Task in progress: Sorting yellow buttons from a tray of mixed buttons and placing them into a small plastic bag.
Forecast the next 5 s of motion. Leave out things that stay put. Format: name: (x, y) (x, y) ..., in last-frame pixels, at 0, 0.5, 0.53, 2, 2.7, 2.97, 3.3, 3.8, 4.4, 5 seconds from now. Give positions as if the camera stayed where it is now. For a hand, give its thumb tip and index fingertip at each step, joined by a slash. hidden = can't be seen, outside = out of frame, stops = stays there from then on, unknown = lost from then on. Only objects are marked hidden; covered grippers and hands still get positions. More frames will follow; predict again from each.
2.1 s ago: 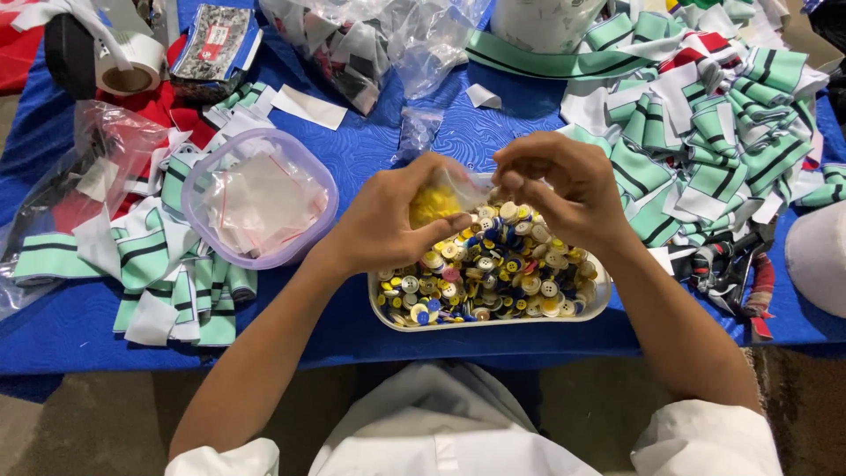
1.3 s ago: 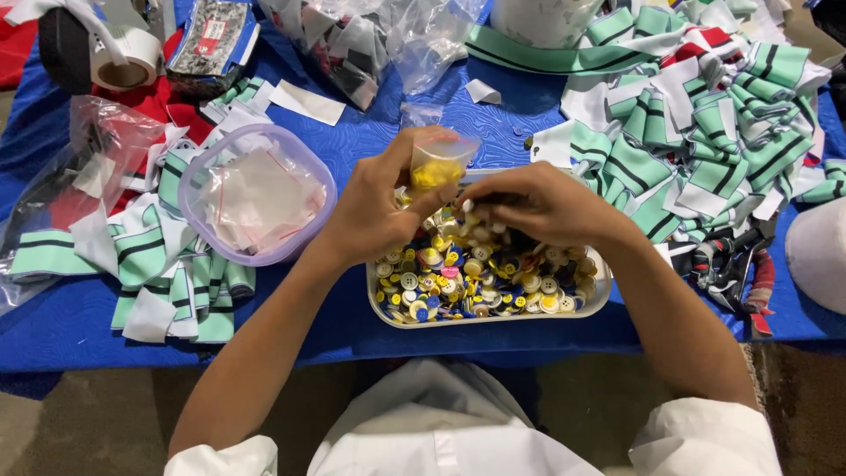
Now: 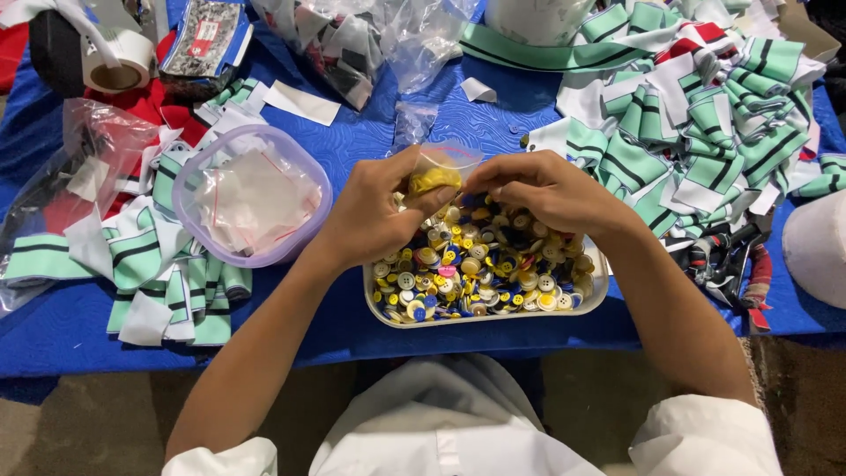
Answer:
small clear zip bag of yellow buttons: (440, 172) (441, 174) (441, 174) (439, 191) (427, 188) (426, 195) (429, 190) (428, 176) (440, 176) (436, 176)
left hand: (450, 194)/(443, 185) (453, 194)/(444, 186) (453, 193)/(444, 186) (465, 224)/(464, 169) (461, 209)/(460, 182) (461, 212)/(459, 192) (467, 218)/(461, 186) (443, 204)/(447, 146) (456, 211)/(452, 149) (458, 206)/(453, 153)
right hand: (494, 183)/(462, 180) (484, 208)/(457, 198) (482, 207)/(457, 198) (497, 172)/(484, 169) (464, 264)/(442, 239) (478, 219)/(455, 213) (488, 192)/(465, 189) (488, 207)/(462, 197) (473, 218)/(456, 210) (485, 188)/(474, 181)

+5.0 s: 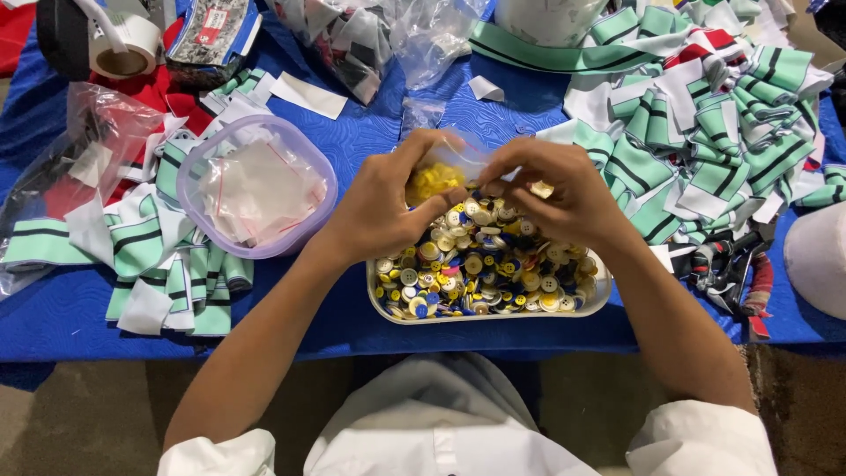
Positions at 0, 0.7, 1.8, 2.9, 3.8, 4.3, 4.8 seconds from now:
small clear zip bag of yellow buttons: (444, 172) (451, 192) (446, 168) (438, 172) stops
left hand: (466, 202)/(462, 149) (470, 219)/(475, 169) (462, 201)/(450, 169) (465, 199)/(469, 152) stops
right hand: (493, 186)/(482, 178) (497, 188)/(493, 177) (486, 199)/(472, 194) (493, 186)/(471, 183) (490, 208)/(469, 195) stops

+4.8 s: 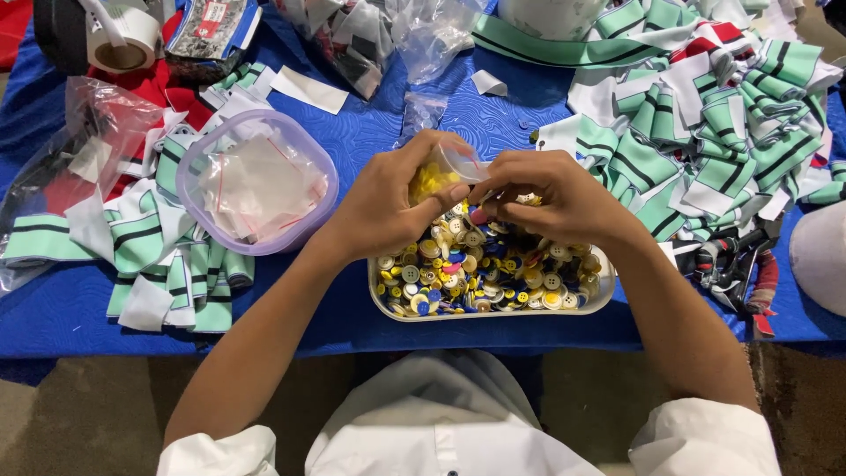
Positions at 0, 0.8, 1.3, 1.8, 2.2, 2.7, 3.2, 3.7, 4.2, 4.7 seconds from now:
small clear zip bag of yellow buttons: (442, 173) (443, 178) (451, 190) (463, 181) (463, 184) (462, 184) (454, 168) (446, 163) (449, 176) (446, 174)
left hand: (467, 192)/(469, 152) (473, 197)/(471, 163) (472, 215)/(474, 173) (467, 222)/(478, 164) (470, 223)/(474, 179) (466, 213)/(462, 188) (463, 187)/(462, 165) (461, 191)/(462, 165) (470, 204)/(466, 164) (472, 201)/(459, 180)
right hand: (490, 208)/(473, 197) (494, 190)/(482, 187) (498, 183)/(486, 176) (497, 176)/(491, 171) (505, 174)/(496, 172) (507, 178)/(495, 176) (499, 174)/(494, 164) (478, 238)/(457, 212) (492, 202)/(474, 194) (492, 211)/(468, 186)

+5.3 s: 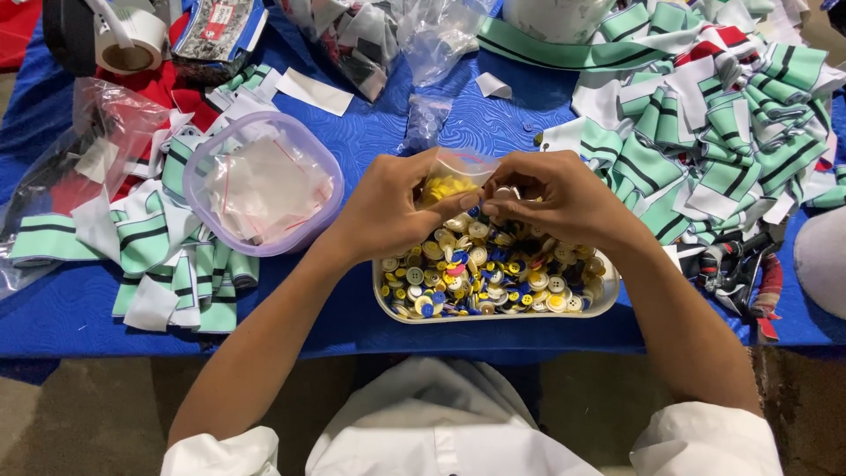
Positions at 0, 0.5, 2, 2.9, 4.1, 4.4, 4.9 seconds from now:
left hand: (479, 201)/(464, 188) (475, 201)/(469, 163) (472, 191)/(458, 161) (476, 193)/(464, 169) stops
right hand: (491, 210)/(485, 194) (489, 208)/(480, 191) (467, 217)/(459, 209) (485, 199)/(467, 195) (496, 199)/(473, 195) (496, 196)/(474, 197) (488, 204)/(473, 197)

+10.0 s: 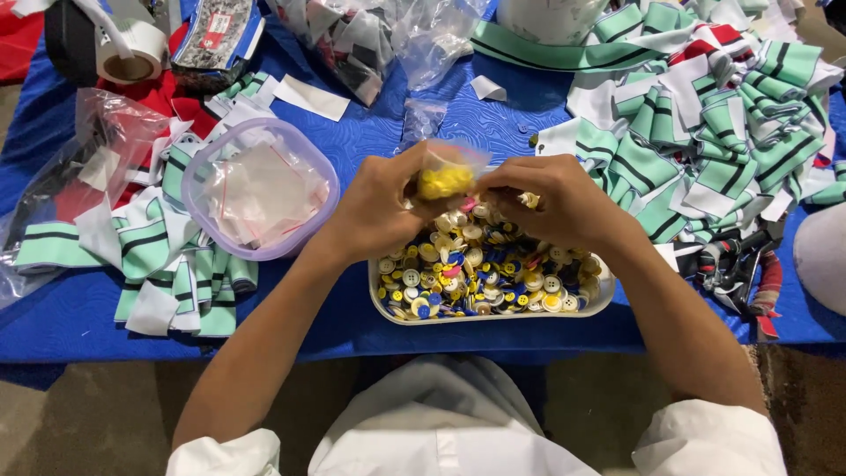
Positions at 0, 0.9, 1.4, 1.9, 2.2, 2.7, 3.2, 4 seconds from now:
left hand: (461, 207)/(456, 171) (465, 214)/(478, 163) (462, 208)/(470, 165) (464, 206)/(473, 163) (462, 205)/(473, 160) (461, 198)/(464, 156) (457, 185)/(452, 145) (458, 190)/(455, 145)
right hand: (493, 199)/(472, 192) (496, 190)/(484, 191) (471, 293)/(446, 243) (478, 241)/(459, 235) (479, 228)/(462, 219) (485, 225)/(454, 206) (506, 192)/(475, 182) (497, 204)/(467, 176)

